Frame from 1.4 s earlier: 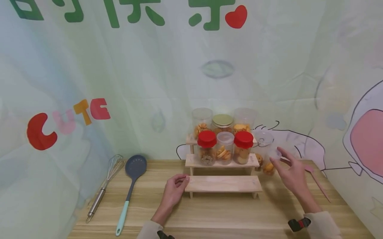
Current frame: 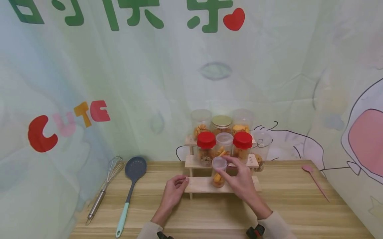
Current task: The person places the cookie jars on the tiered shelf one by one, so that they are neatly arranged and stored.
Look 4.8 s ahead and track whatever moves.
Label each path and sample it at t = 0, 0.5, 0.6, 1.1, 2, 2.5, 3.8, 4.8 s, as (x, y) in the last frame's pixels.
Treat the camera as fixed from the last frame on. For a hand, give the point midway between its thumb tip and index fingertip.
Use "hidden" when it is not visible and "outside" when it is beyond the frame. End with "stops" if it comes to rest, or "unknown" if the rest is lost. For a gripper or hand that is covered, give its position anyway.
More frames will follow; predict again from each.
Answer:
tall clear plastic cookie jar: (260, 151) (260, 151) (260, 151) (260, 151) (260, 151) (260, 151) (274, 163) (239, 168)
right hand: (211, 163) (211, 163) (211, 163) (220, 162) (261, 140) (254, 141) (268, 151) (233, 159)

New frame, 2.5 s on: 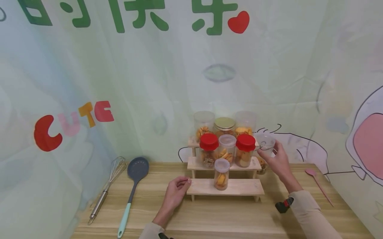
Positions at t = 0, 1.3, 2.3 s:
tall clear plastic cookie jar: (263, 153) (277, 165) (242, 170)
right hand: (257, 144) (271, 154) (236, 161)

